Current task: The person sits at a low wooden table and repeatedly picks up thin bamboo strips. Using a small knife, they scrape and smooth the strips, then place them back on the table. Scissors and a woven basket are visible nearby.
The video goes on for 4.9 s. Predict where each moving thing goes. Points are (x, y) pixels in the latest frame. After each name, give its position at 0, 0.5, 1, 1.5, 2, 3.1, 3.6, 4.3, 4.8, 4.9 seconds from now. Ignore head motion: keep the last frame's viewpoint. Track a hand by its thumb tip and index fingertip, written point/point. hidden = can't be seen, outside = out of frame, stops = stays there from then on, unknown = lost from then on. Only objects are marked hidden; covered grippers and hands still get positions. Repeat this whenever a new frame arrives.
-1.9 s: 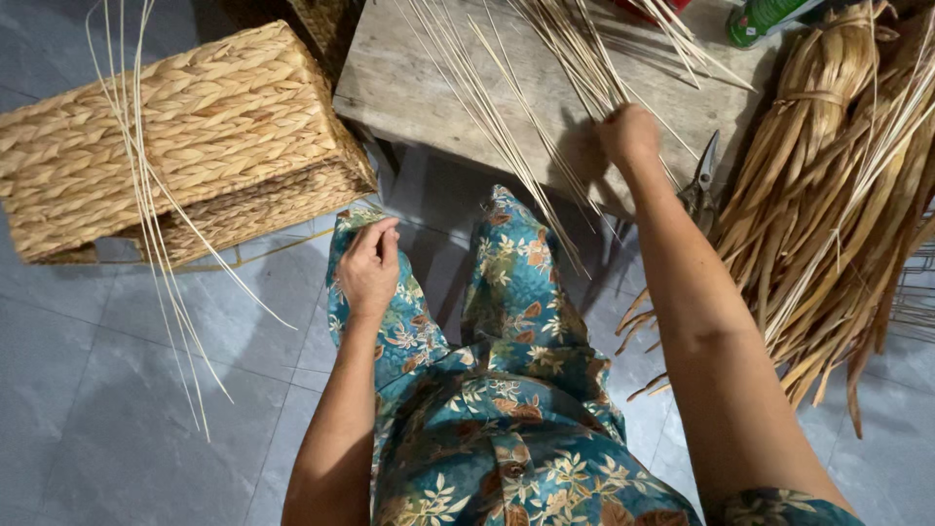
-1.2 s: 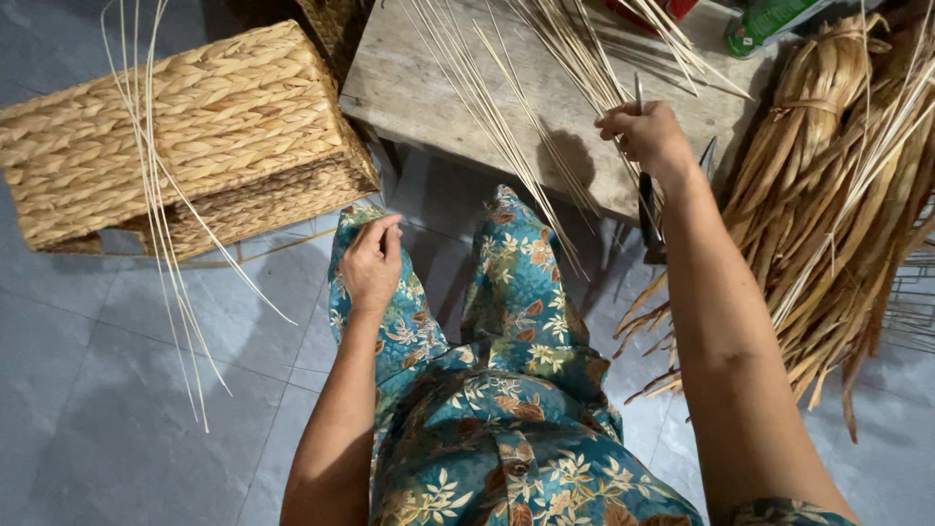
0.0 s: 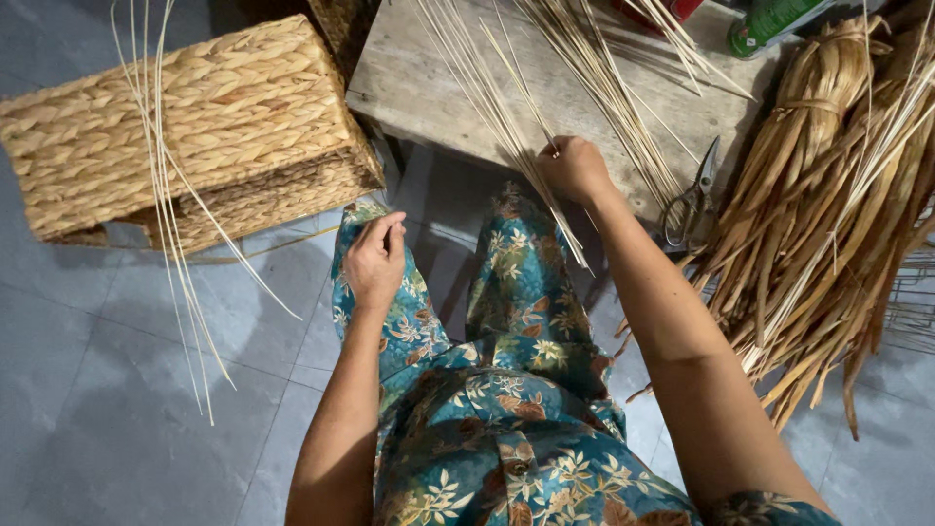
small knife with black handle: (573, 178) (589, 156) (621, 167) (657, 180) (671, 174) (625, 191) hidden hidden hidden hidden
thin bamboo strip: (545, 129) (549, 107) (556, 112) (556, 112) (556, 112) hidden hidden hidden hidden hidden
thin bamboo strip: hidden hidden hidden (615, 116) (617, 127) (569, 135) (563, 134) hidden hidden hidden
right hand: (539, 157)/(548, 158) (567, 130)/(583, 133) (615, 126)/(625, 125) (620, 117)/(616, 120) (644, 130)/(631, 132) (583, 152)/(580, 158) (604, 132)/(609, 130) (624, 120)/(633, 120) (626, 119)/(641, 123) (620, 124)/(636, 127)

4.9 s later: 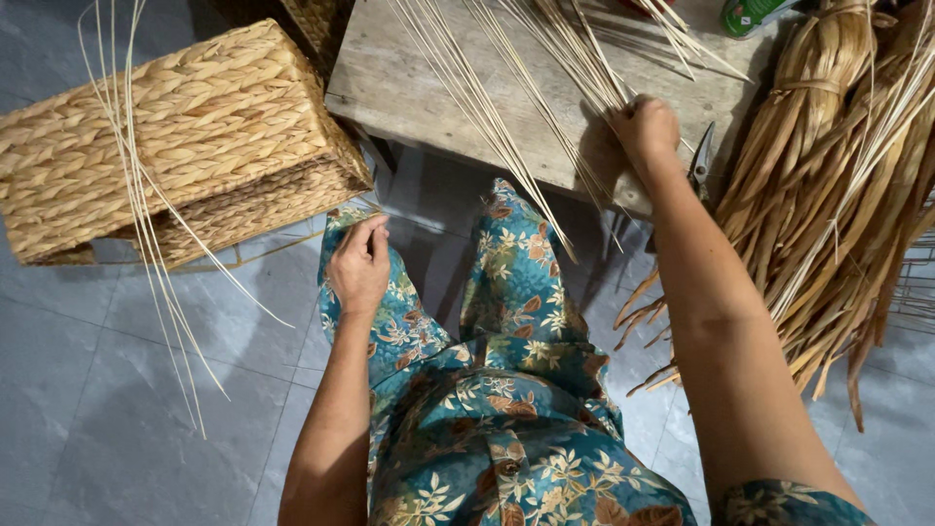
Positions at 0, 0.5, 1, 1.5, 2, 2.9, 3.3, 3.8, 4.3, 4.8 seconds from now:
small knife with black handle: hidden (652, 142) hidden hidden hidden (522, 231) (504, 297) (513, 257) (523, 296) (385, 347)
thin bamboo strip: hidden hidden (622, 86) (601, 85) (577, 91) (436, 169) (381, 211) (415, 264) (367, 264) (401, 353)
left hand: (380, 227)/(382, 216) (379, 226)/(381, 215) (380, 227)/(381, 216) (381, 226)/(383, 216) (384, 226)/(386, 215) (537, 355)/(554, 348) (436, 266)/(429, 249) (595, 423)/(614, 412) (362, 309)/(342, 306) outside
right hand: (613, 114)/(630, 117) (624, 109)/(633, 109) (622, 94)/(619, 89) (594, 86)/(594, 82) (578, 99)/(574, 93) (471, 214)/(469, 218) (495, 236)/(476, 258) (478, 258)/(467, 254) (547, 277)/(473, 274) (414, 370)/(347, 302)

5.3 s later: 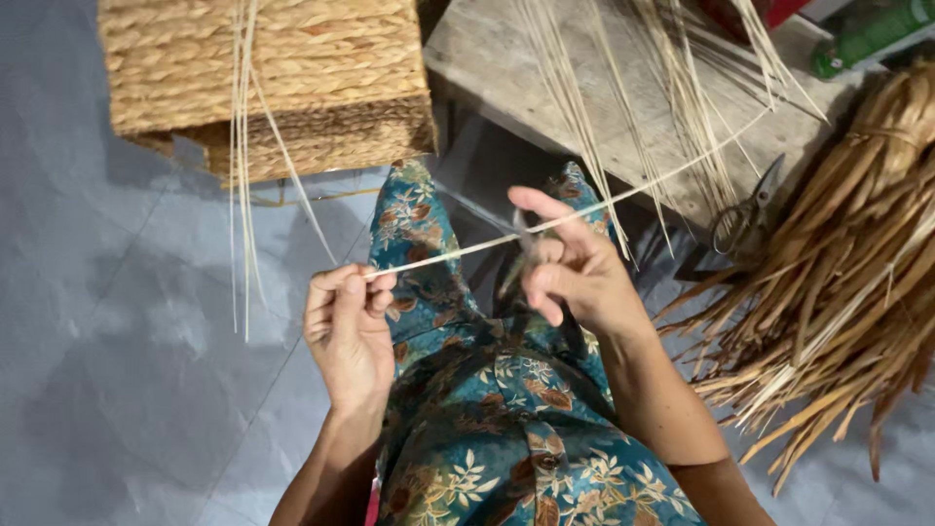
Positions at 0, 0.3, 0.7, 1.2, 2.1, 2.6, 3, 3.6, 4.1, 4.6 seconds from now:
small knife with black handle: (533, 260) (581, 272) (545, 278) (584, 278) (613, 269) (679, 259) (584, 287) (546, 290) (588, 283) (543, 289)
thin bamboo strip: (570, 218) (617, 224) (638, 178) (602, 223) (546, 256) (472, 277) (500, 255) (613, 228) (630, 220) (581, 229)
left hand: (350, 284)/(351, 275) (355, 271)/(344, 249) (505, 274)/(512, 268) (466, 297)/(474, 289) (446, 296)/(457, 287) (385, 302)/(399, 297) (461, 282)/(476, 271) (503, 271)/(508, 268) (486, 288)/(493, 282) (493, 276)/(498, 266)
right hand: (536, 276)/(523, 202) (568, 249)/(556, 227) (527, 271)/(518, 236) (567, 261)/(564, 243) (604, 239)/(600, 232) (691, 213)/(685, 205) (581, 271)/(573, 218) (537, 275)/(524, 251) (582, 254)/(571, 242) (540, 273)/(527, 249)

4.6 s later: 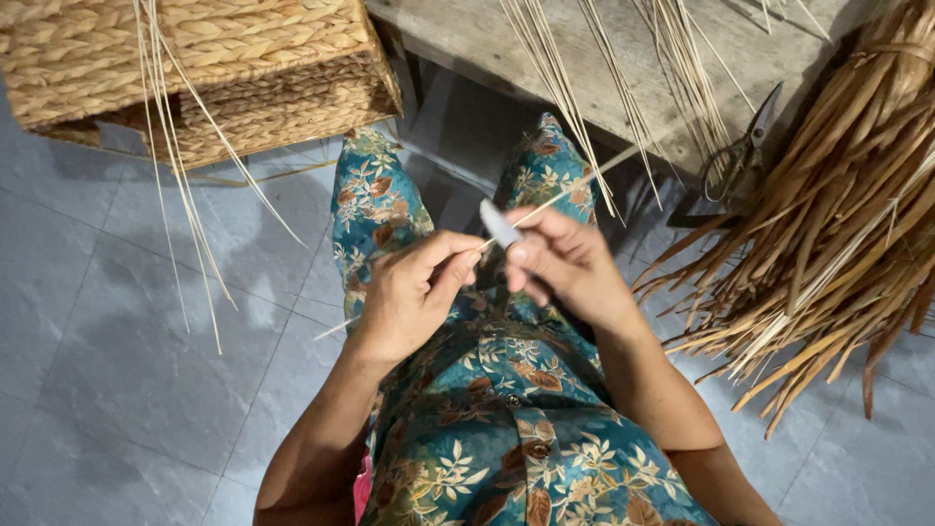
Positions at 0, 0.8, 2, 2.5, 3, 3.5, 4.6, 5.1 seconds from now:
small knife with black handle: (526, 263) (556, 246) (589, 239) (613, 230) (582, 234) (515, 244) (590, 242) (635, 231)
thin bamboo strip: (562, 194) (606, 170) (607, 163) (611, 170) (587, 174) (514, 193) (461, 266) (405, 278)
left hand: (469, 255)/(475, 244) (481, 247)/(487, 237) (454, 258)/(461, 249) (438, 269)/(445, 262) (432, 276)/(439, 269) (452, 298)/(458, 264) (431, 291)/(445, 281) (405, 290)/(425, 284)
right hand: (521, 246)/(506, 220) (552, 226)/(542, 199) (578, 204)/(565, 182) (608, 186)/(599, 170) (574, 197)/(565, 189) (507, 230)/(495, 217) (576, 188)/(564, 185) (639, 178)/(635, 141)

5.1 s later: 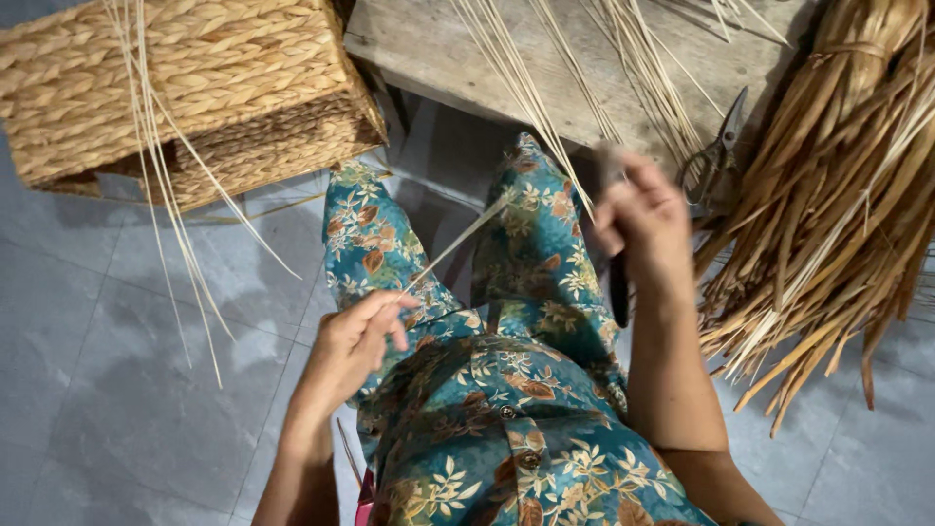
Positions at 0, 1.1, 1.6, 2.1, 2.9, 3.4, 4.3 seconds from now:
small knife with black handle: (615, 237) (637, 209) (588, 231) (608, 225) (519, 259) (531, 258) (537, 247)
thin bamboo strip: (394, 298) (399, 304) (487, 235) (515, 226) (544, 185) (531, 193) (542, 186)
left hand: (395, 310)/(415, 303) (406, 301)/(422, 303) (441, 277)/(457, 270) (430, 287)/(447, 283) (450, 271)/(464, 269) (444, 269)/(460, 267) (457, 268)/(472, 263)
right hand: (614, 185)/(608, 150) (637, 150)/(628, 127) (570, 198)/(558, 176) (599, 169)/(590, 159) (505, 246)/(493, 227) (519, 245)/(502, 213) (533, 221)/(518, 195)

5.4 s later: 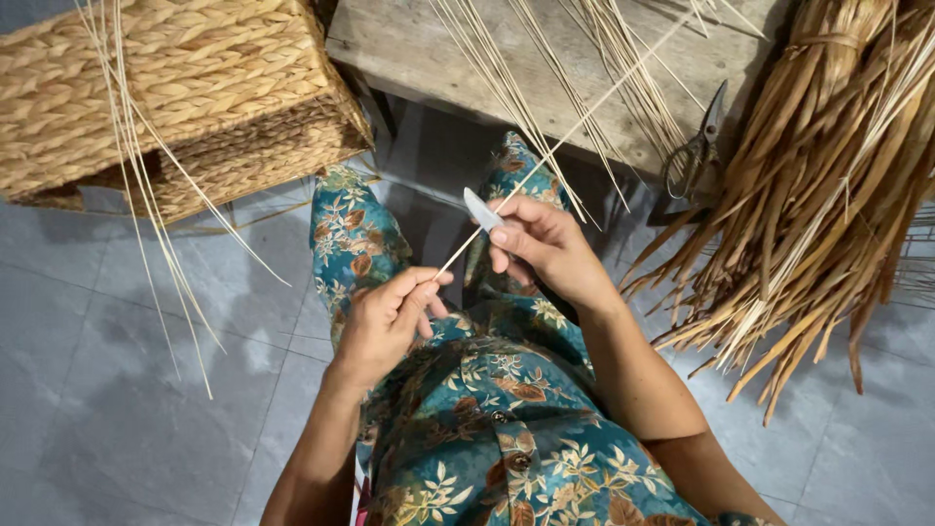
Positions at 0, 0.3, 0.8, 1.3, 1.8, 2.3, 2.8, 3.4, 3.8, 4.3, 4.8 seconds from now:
small knife with black handle: (514, 251) (497, 254) (511, 245) (501, 260) (608, 225) (563, 249) (597, 244) (597, 201) (575, 181) (575, 162) (656, 128)
thin bamboo strip: (533, 171) (501, 205) (504, 195) (498, 188) (381, 192) (449, 162) (525, 132) hidden hidden hidden hidden
left hand: (432, 286)/(444, 274) (436, 272)/(442, 254) (427, 296)/(443, 295) (432, 303)/(448, 300) (369, 306)/(389, 297) (459, 179)/(472, 178) (540, 166)/(547, 158) (491, 189)/(496, 176) (480, 201)/(488, 191) (489, 188)/(497, 179) (437, 213)/(444, 202)
right hand: (494, 231)/(483, 223) (478, 242)/(466, 221) (498, 228)/(487, 220) (489, 236)/(479, 228) (603, 172)/(590, 162) (538, 220)/(529, 212) (568, 227)/(567, 217) (567, 188)/(583, 180) (545, 164)/(564, 168) (547, 154)/(561, 151) (637, 113)/(641, 105)

